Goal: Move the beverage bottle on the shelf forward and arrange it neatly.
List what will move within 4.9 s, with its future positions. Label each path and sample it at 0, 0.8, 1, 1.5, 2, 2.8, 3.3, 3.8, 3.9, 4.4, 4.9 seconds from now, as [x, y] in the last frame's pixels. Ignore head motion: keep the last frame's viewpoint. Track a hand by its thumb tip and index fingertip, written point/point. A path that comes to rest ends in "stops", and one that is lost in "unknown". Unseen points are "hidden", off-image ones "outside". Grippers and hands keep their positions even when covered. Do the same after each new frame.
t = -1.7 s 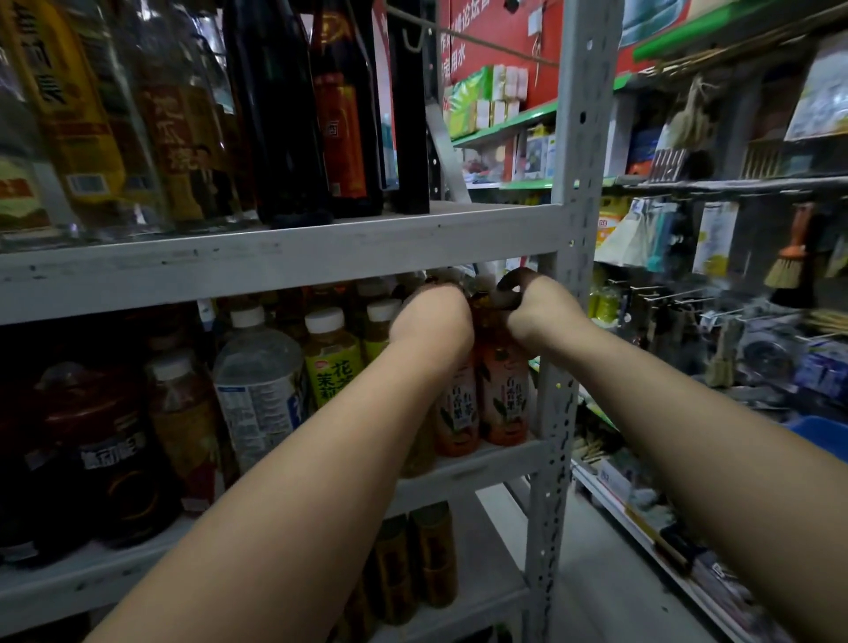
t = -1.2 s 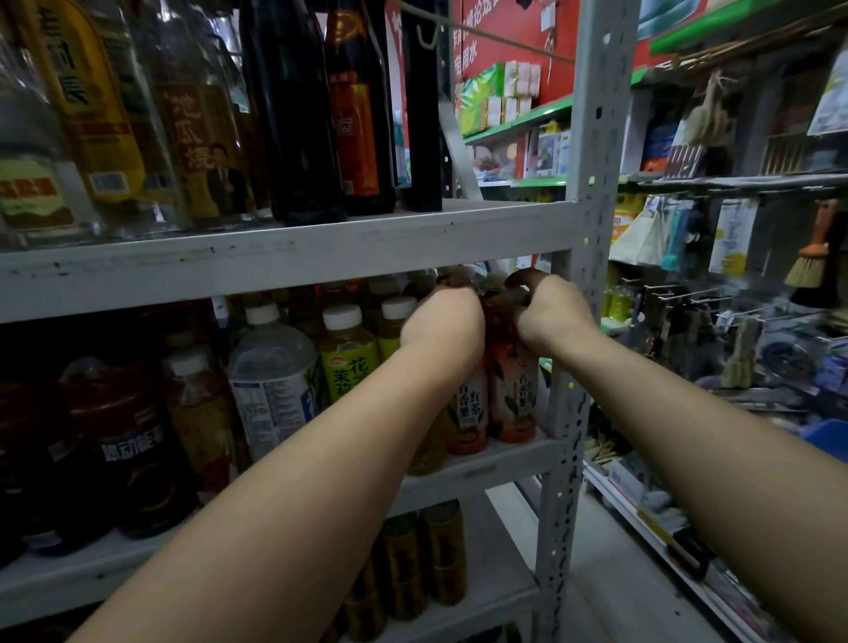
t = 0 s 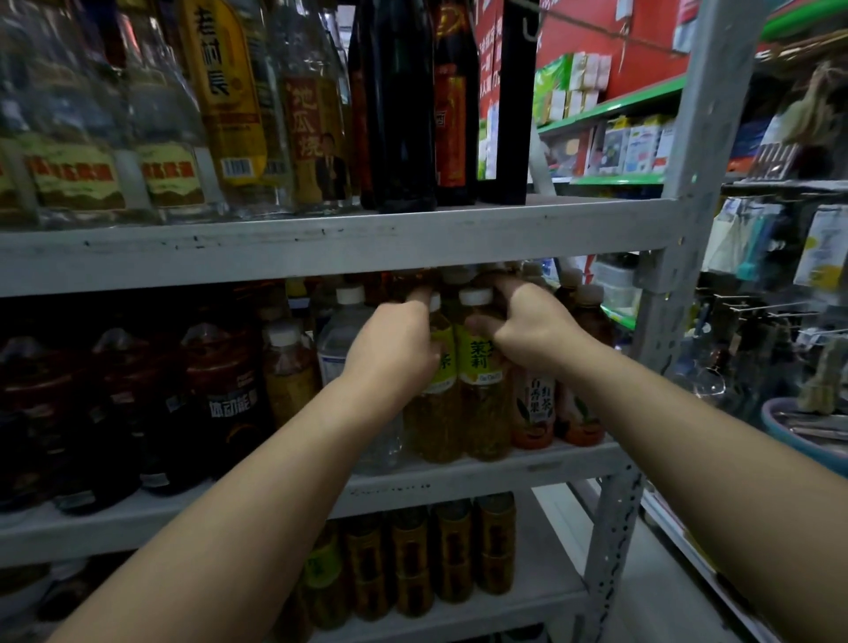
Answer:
jasmine tea bottle with green label: [484, 375] [481, 369] [484, 370] [481, 370] [472, 354] stops
jasmine tea bottle with green label: [437, 378] [442, 380] [444, 380] [433, 373] [421, 347] stops
clear water bottle with blue label: [347, 358] [347, 358] [347, 358] [347, 358] [359, 388] [365, 385] [371, 398] stops
amber iced tea bottle: [292, 375] [292, 375] [292, 375] [292, 375] [292, 375] [292, 375] [285, 401] [298, 407] [298, 405] [302, 405] [304, 432]
left hand: [440, 337]/[429, 293] [450, 366]/[439, 276] [450, 368]/[441, 277] [449, 388]/[425, 298] [395, 469]/[357, 431] [346, 450]/[344, 418] [308, 448]/[273, 431] [327, 452]/[268, 425] [325, 449]/[269, 421] [317, 451]/[266, 419] [158, 444]/[109, 430]
right hand: [463, 315]/[466, 283] [469, 329]/[467, 279] [470, 334]/[474, 282] [474, 334]/[478, 285] [345, 311]/[360, 320] [331, 322]/[357, 296] [269, 341]/[273, 313] [248, 335]/[275, 337] [248, 330]/[278, 337] [257, 331]/[278, 325] [182, 322]/[201, 320]

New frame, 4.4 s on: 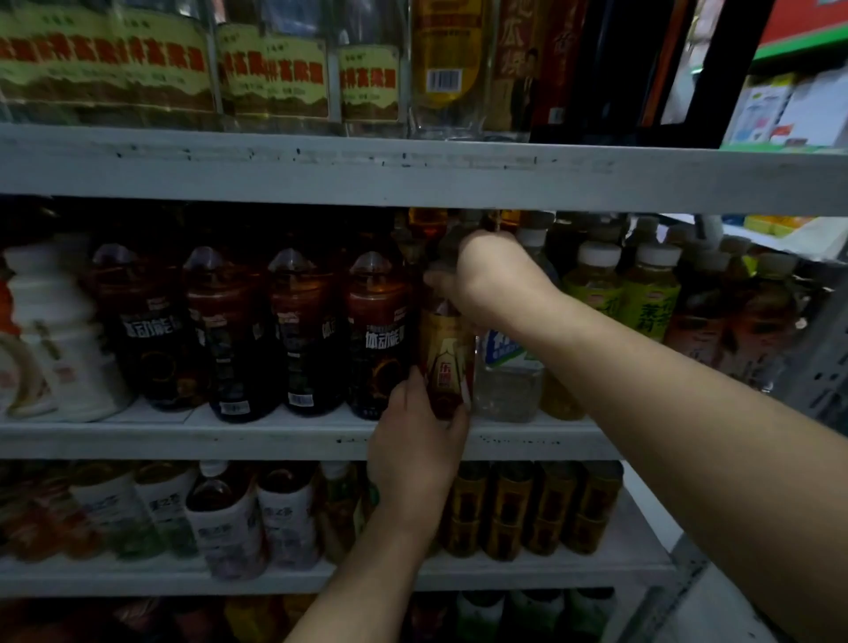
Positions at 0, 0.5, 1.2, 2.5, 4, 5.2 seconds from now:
amber iced tea bottle: [447, 347] [446, 374] stops
dark energy drink bottle: [379, 334] [377, 336] [363, 336] [363, 336] [363, 311] [363, 311]
dark energy drink bottle: [305, 331] [304, 328] [288, 325] [276, 327] [33, 288] [33, 288]
dark energy drink bottle: [225, 334] [225, 334] [225, 334] [225, 334] [218, 326] [174, 332]
left hand: [463, 394]/[406, 356] [322, 366]/[274, 347] [314, 355]/[273, 332] [313, 359]/[291, 317] [247, 384]/[213, 372] [169, 365]/[131, 310]
right hand: [425, 266]/[440, 263] [361, 247]/[372, 249] [334, 270]/[366, 265] [334, 289]/[368, 248] [177, 259]/[196, 271] [172, 277]/[192, 251]

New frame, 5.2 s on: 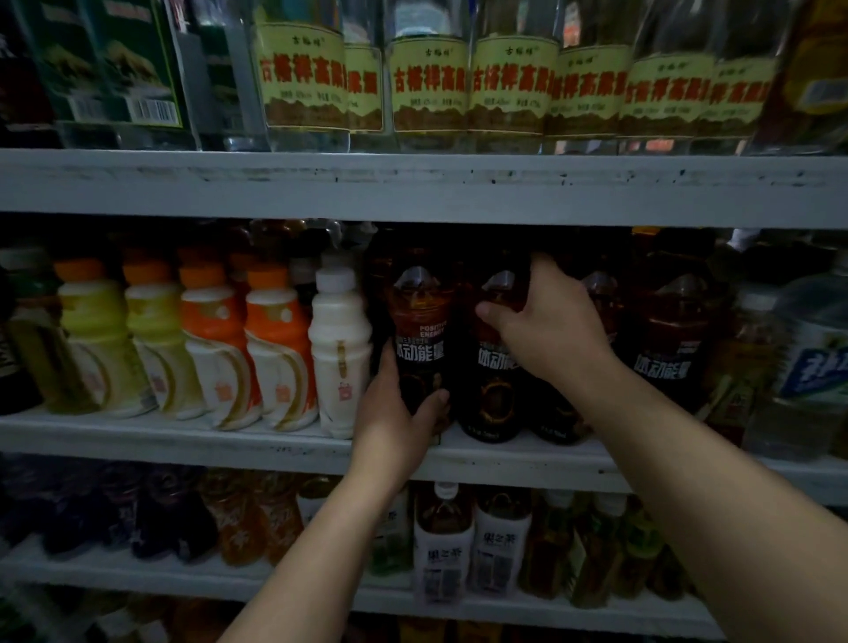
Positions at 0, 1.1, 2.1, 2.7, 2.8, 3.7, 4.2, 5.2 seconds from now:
dark energy drink bottle: [496, 355] [475, 318] stops
dark energy drink bottle: [419, 345] [377, 364] stops
white milk drink bottle: [341, 351] [344, 352] [317, 347] [304, 359] [257, 325] stops
orange and white drink bottle: [281, 347] [281, 347] [281, 347] [281, 347] [281, 347] [287, 352] [283, 353] [192, 351]
orange and white drink bottle: [219, 347] [219, 347] [219, 347] [219, 347] [219, 347] [227, 338] [232, 345] [203, 369]
left hand: [444, 385]/[402, 329] [338, 399]/[318, 370] [366, 417]/[324, 373] [358, 424]/[325, 388] [320, 419]/[291, 397] [241, 390]/[199, 360] [249, 401]/[208, 372] [84, 380]/[62, 369]
right hand: [478, 299]/[501, 274] [313, 273]/[339, 271] [299, 277]/[307, 280] [291, 269]/[314, 262] [230, 283]/[276, 267] [255, 278]/[272, 271] [260, 280]/[266, 266] [98, 270]/[130, 271]

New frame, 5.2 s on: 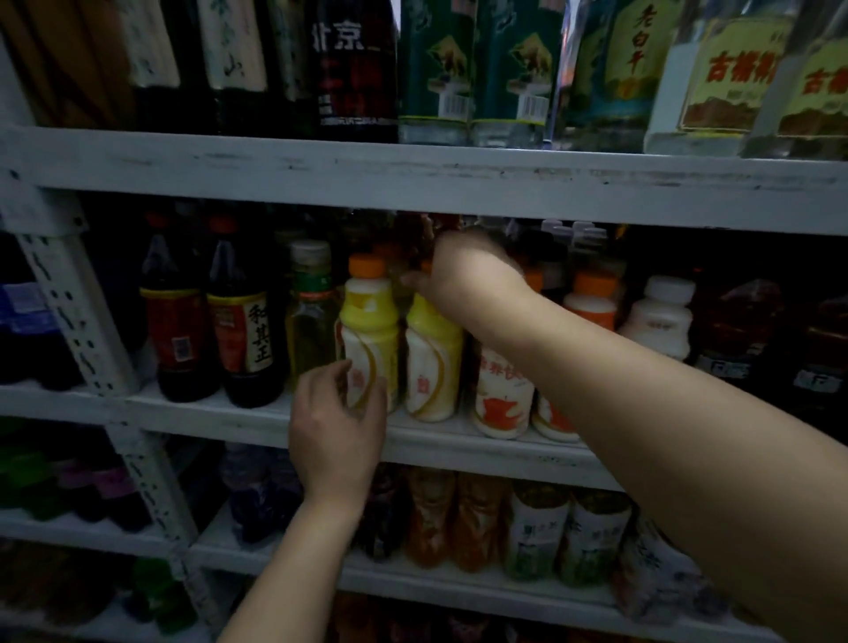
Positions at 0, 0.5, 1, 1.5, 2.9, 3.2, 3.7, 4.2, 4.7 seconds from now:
yellow and white drink bottle: [433, 345] [441, 352] [444, 351] [445, 352] [446, 352] [446, 353] [478, 330] stops
yellow and white drink bottle: [368, 334] [374, 333] [382, 337] [379, 338] [386, 342] [387, 341] [430, 325] stops
left hand: [377, 379]/[349, 366] [380, 299]/[343, 266] [396, 292]/[375, 273] [403, 302]/[380, 278] [420, 312]/[378, 277] [415, 342]/[379, 272] [373, 371]/[345, 311] [343, 366]/[279, 319] [352, 390]/[306, 327]
right hand: [400, 269]/[439, 271] [430, 274]/[414, 260] [437, 281]/[411, 273] [424, 274]/[440, 276] [429, 275]/[447, 273] [443, 282]/[449, 276] [443, 271]/[447, 256] [293, 247]/[300, 234] [271, 243]/[288, 262]

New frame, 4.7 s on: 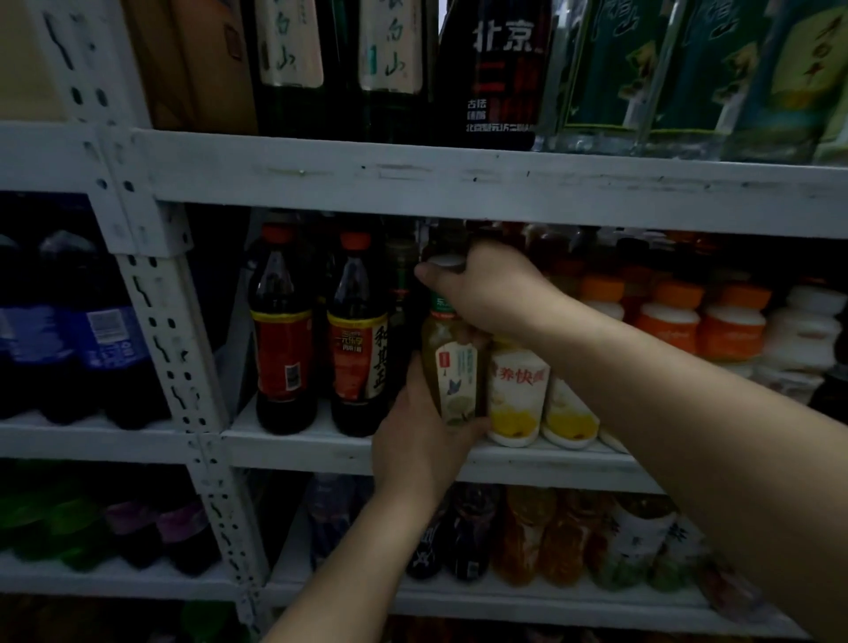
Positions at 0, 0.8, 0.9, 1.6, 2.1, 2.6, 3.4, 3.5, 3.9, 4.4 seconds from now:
square tea bottle with green neck: [453, 351] [442, 362] stops
dark herbal tea bottle with red cap: [358, 338] [358, 338] [358, 338] [350, 338] [361, 339] [383, 340] [383, 332] stops
dark herbal tea bottle with red cap: [282, 334] [282, 334] [282, 331] [288, 331] [297, 334] stops
blue sports drink bottle: [331, 517] [331, 517] [331, 517] [331, 517] [331, 517] [331, 517] [328, 530] [322, 526] [312, 525] [312, 525]
left hand: [493, 414]/[426, 347] [297, 373]/[237, 345] [311, 361]/[239, 325] [327, 378]/[286, 343] [317, 382]/[300, 341] [325, 394]/[303, 357] [354, 482]/[332, 466] [345, 484]/[333, 462] [335, 491]/[321, 466] [330, 488]/[324, 462]
right hand: [418, 261]/[434, 281] [415, 286]/[428, 243] [370, 300]/[382, 252] [311, 323]/[342, 274] [333, 334]/[347, 289] [353, 338]/[381, 278] [423, 505]/[443, 481] [421, 499]/[442, 484] [354, 484]/[382, 489] [355, 480]/[357, 489]

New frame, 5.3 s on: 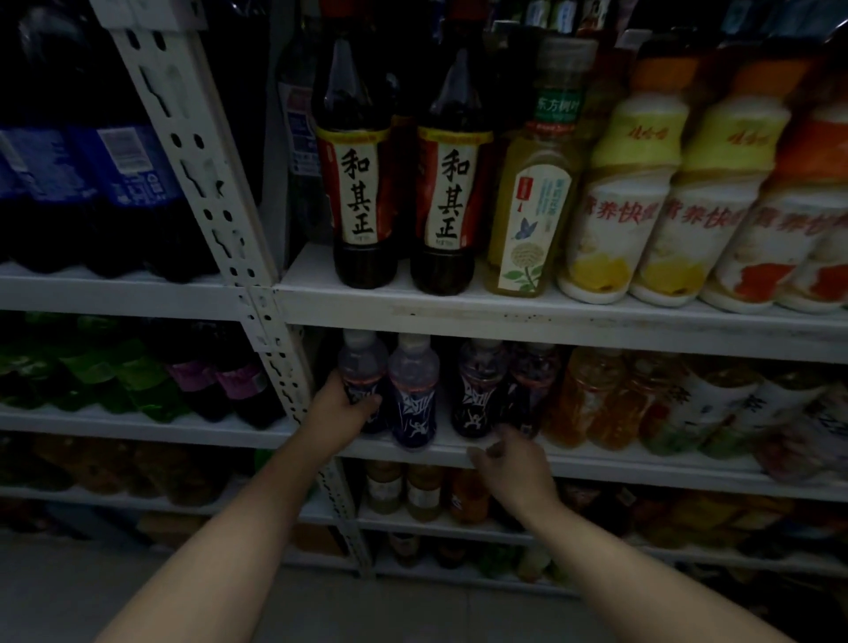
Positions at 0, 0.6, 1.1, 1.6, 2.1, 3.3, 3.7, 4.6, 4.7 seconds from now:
blue sports drink bottle: [413, 391] [422, 386] [428, 383] [426, 376] stops
purple sports drink bottle: [478, 388] [476, 386] [481, 387] [485, 386] [493, 386] [495, 393] [495, 393] [504, 392] [504, 392]
purple sports drink bottle: [529, 388] [529, 388] [529, 388] [538, 390] [560, 393] [572, 399] [561, 400] [544, 379] [544, 379]
orange sports drink bottle: [580, 396] [580, 396] [580, 396] [580, 396] [580, 396] hidden hidden [675, 422] [686, 423]
left hand: [383, 394]/[360, 361] [430, 422]/[406, 411] [435, 416]/[410, 403] [469, 451]/[484, 427] [479, 422]/[476, 377] [498, 383]/[464, 351] [501, 382]/[471, 357] [628, 369]/[608, 387] [620, 365]/[611, 388]
right hand: [468, 443]/[486, 424] [469, 399]/[495, 408] [470, 408]/[492, 403] [515, 339]/[541, 363] [534, 350]/[540, 345] [540, 357]/[549, 359] [540, 357]/[550, 363] [668, 370]/[663, 371] [665, 367]/[666, 367]

